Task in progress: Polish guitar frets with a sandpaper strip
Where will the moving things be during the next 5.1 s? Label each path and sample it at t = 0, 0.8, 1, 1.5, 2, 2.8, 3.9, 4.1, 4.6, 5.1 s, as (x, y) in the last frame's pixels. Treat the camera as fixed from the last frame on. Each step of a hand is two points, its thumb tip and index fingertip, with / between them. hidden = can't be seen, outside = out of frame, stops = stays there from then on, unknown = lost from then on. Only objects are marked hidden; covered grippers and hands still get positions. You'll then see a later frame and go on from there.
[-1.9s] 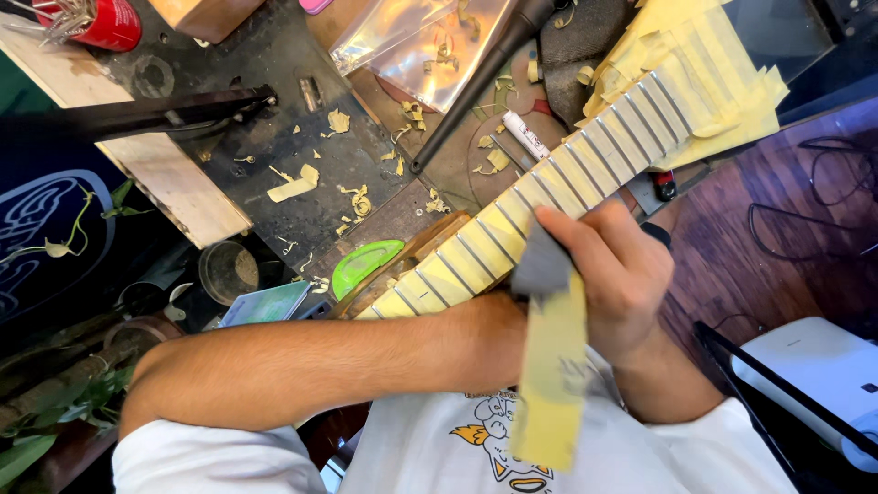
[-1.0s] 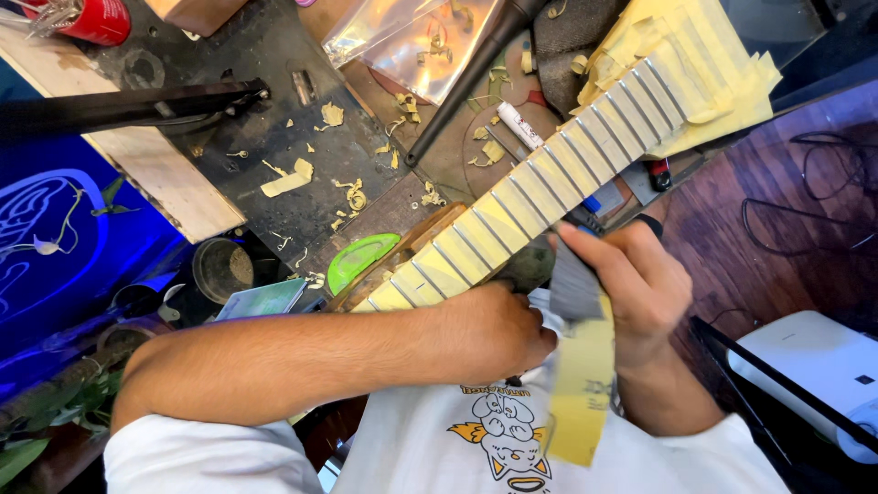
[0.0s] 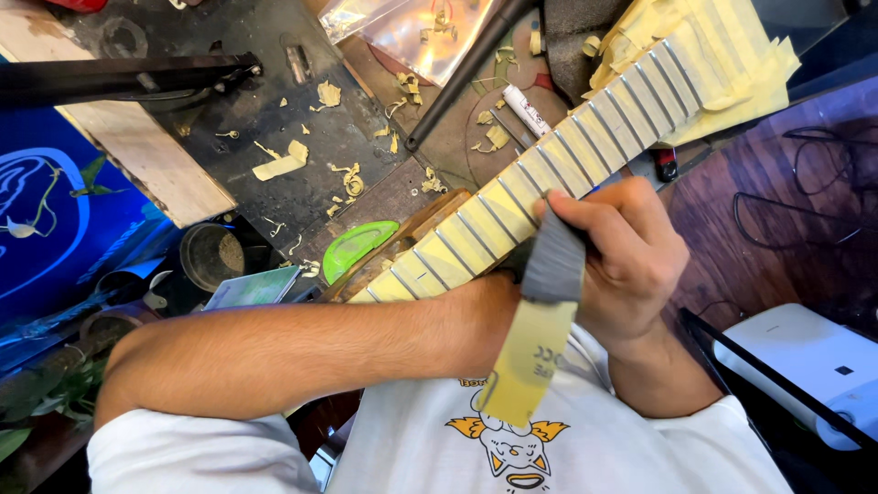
gray and yellow sandpaper strip: (545, 309) (544, 320) (573, 325) (493, 268) (480, 256) (526, 282) (568, 319) (522, 287) (689, 341) (635, 321)
left hand: (509, 329)/(511, 331) (546, 335)/(538, 341) (515, 346)/(516, 342) (528, 325)/(514, 332) (520, 345)/(528, 346) (520, 344)/(512, 345) (514, 331)/(511, 336) (517, 327)/(520, 334) (506, 331)/(528, 329) (500, 337)/(522, 332)
right hand: (540, 191)/(550, 198) (532, 206)/(543, 196) (556, 217)/(576, 214) (523, 182)/(531, 179) (521, 183)/(522, 169) (520, 187)/(531, 168) (543, 217)/(549, 199) (541, 195)/(539, 181) (589, 233)/(600, 231) (564, 216)/(572, 215)

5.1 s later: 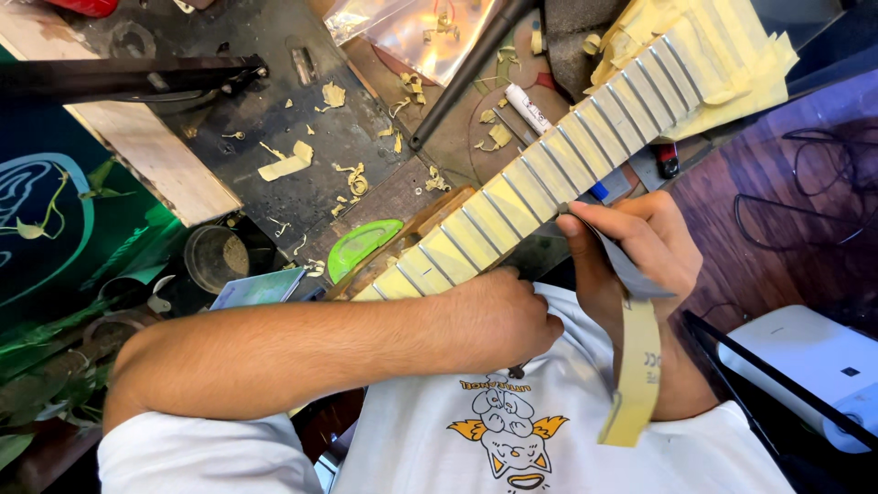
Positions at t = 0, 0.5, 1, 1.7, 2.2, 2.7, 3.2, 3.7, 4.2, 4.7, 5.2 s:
gray and yellow sandpaper strip: (638, 309) (473, 234) (587, 316) (634, 315) (503, 259) (491, 250) (651, 319) (500, 269) (500, 274) (524, 301) (585, 313)
left hand: (501, 332)/(524, 327) (513, 314)/(522, 324) (515, 320)/(520, 324) (505, 330)/(522, 326) (515, 321)/(508, 323) (513, 307)/(509, 310) (516, 329)/(523, 324) (520, 304)/(520, 317) (532, 315)/(528, 307) (539, 317)/(521, 315) (521, 324)/(520, 323)
right hand: (565, 206)/(573, 205) (519, 147)/(524, 157) (547, 205)/(555, 206) (561, 207)/(573, 205) (531, 173)/(531, 165) (530, 185)/(531, 170) (560, 216)/(567, 209) (517, 169)/(529, 174) (521, 181)/(523, 171) (538, 202)/(537, 182) (545, 203)/(546, 193)

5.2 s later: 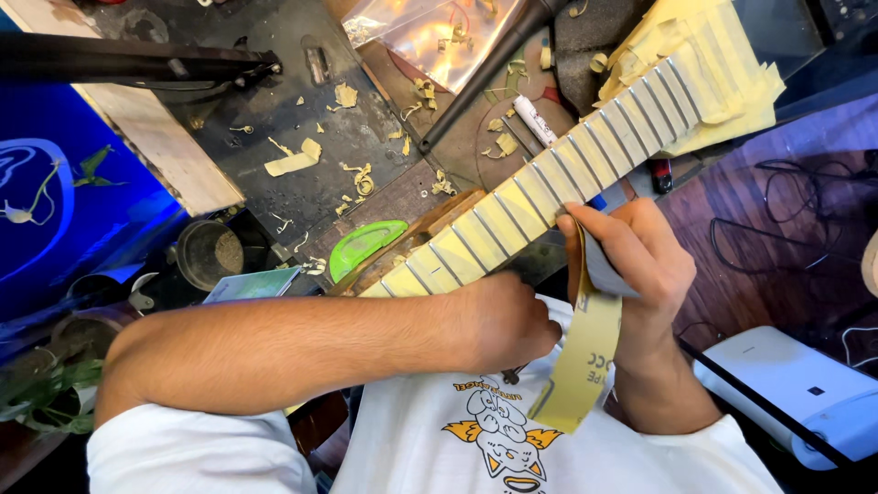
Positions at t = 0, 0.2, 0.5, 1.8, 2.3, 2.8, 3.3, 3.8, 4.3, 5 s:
gray and yellow sandpaper strip: (597, 313) (498, 245) (570, 306) (584, 324) (586, 320) (472, 238) (492, 240) (488, 261) (794, 232) hidden
left hand: (521, 330)/(519, 329) (534, 331)/(525, 327) (536, 334)/(530, 331) (518, 338)/(517, 338) (512, 339)/(517, 338) (520, 333)/(516, 336) (545, 341)/(537, 342) (524, 325)/(524, 334) (518, 340)/(534, 323) (579, 347)/(561, 328)
right hand: (559, 205)/(560, 196) (525, 161)/(529, 157) (554, 208)/(557, 196) (571, 223)/(576, 221) (571, 214)/(585, 206) (547, 172)/(535, 155) (532, 160)/(537, 158) (541, 173)/(544, 174) (726, 190)/(733, 198) (684, 106)/(683, 107)

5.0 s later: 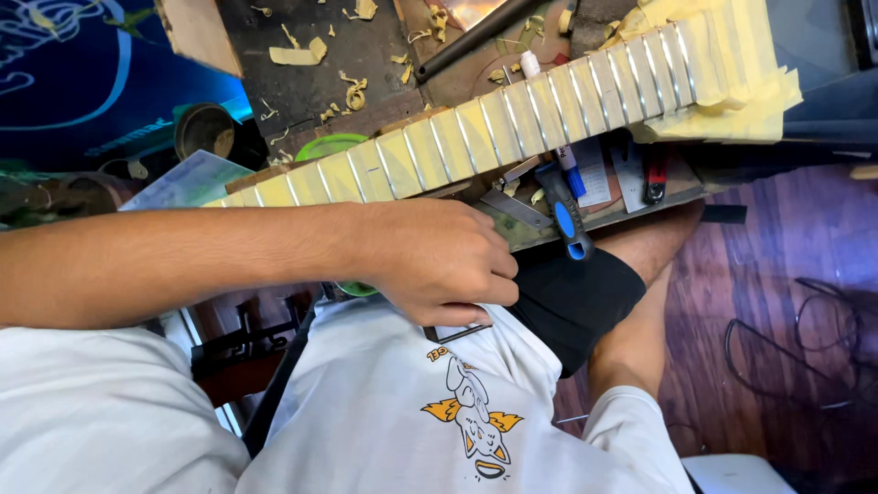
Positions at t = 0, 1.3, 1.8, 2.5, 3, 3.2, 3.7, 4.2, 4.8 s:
gray and yellow sandpaper strip: hidden (719, 283) (783, 328) (683, 417) (673, 420) (707, 368) (638, 264) (578, 232) (586, 252)
left hand: (485, 319)/(475, 294) outside/(575, 434) outside/(664, 323) (550, 364)/(544, 338) (563, 340)/(563, 335) (544, 325)/(532, 323) (516, 347)/(528, 349) (516, 339)/(515, 339) (511, 341)/(501, 345)
right hand: (712, 162)/(711, 164) (740, 226)/(733, 239) (739, 227)/(725, 247) (603, 350)/(611, 339) (583, 339)/(594, 324) (599, 271)/(618, 267) (577, 155)/(584, 151) (564, 125)/(571, 127) (573, 136)/(582, 133)

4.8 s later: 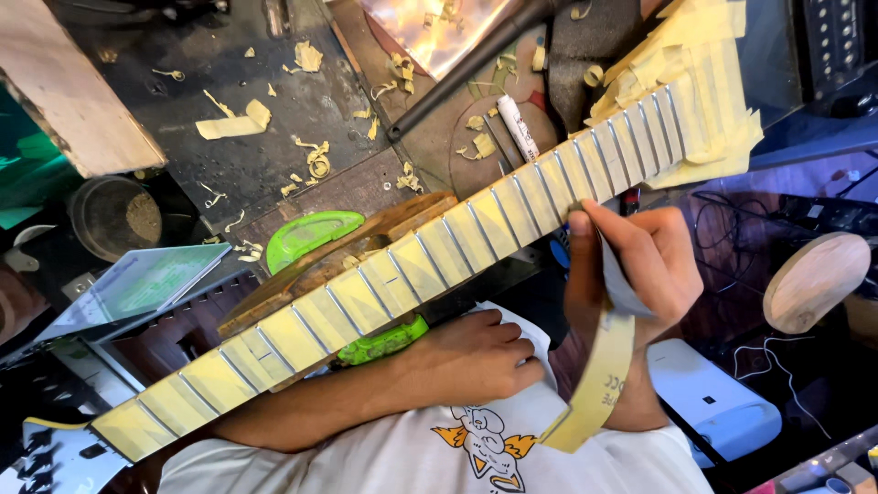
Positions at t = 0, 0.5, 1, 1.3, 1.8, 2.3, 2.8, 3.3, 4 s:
gray and yellow sandpaper strip: (615, 322) (593, 306) (640, 358) (638, 393) (673, 428) (671, 434) (642, 420) (632, 326) (591, 320)
left hand: (517, 361)/(510, 369) (522, 363)/(516, 368) (525, 361)/(529, 359) (533, 352)/(531, 346) (583, 395)/(595, 364) (595, 387)/(600, 374) (552, 370)/(562, 353) (504, 357)/(521, 354) (512, 362)/(510, 357)
right hand: (579, 201)/(586, 196) (570, 183)/(577, 181) (580, 269)/(583, 265) (555, 315)/(557, 309) (591, 366)/(600, 353) (588, 373)/(604, 362) (569, 347)/(583, 339) (567, 234)/(572, 221) (548, 199)/(558, 196)

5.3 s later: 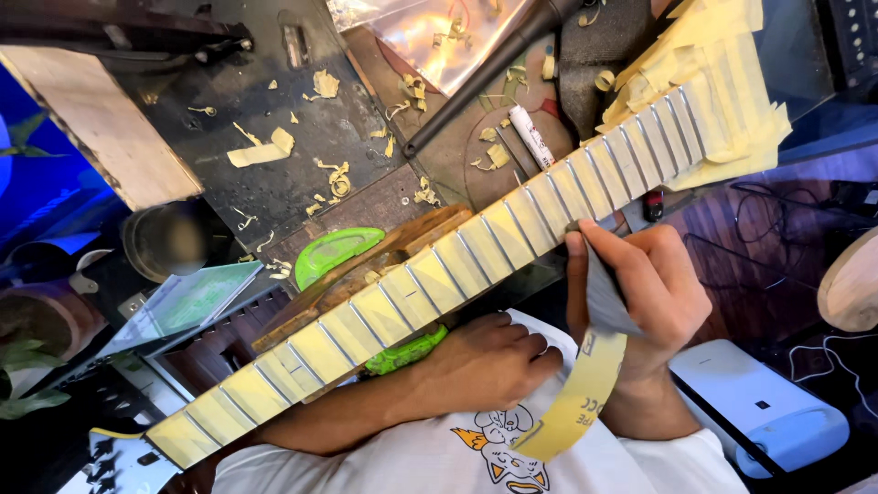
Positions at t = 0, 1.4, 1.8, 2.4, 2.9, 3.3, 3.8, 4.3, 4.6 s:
gray and yellow sandpaper strip: (604, 340) (519, 287) (638, 356) (558, 336) (528, 277) (626, 377) (674, 379) (677, 390) (680, 391)
left hand: (523, 375)/(528, 365) (530, 366)/(529, 372) (537, 371)/(541, 367) (528, 377)/(519, 373) (544, 367)/(526, 362) (557, 368)/(554, 363) (557, 387)/(557, 373) stops
right hand: (565, 218)/(576, 211) (557, 195)/(555, 182) (603, 246)/(611, 242) (558, 220)/(570, 210) (557, 192)/(557, 179) (569, 288)/(572, 291) (568, 337)/(578, 333) (570, 349)/(577, 341) (566, 353)/(573, 342)

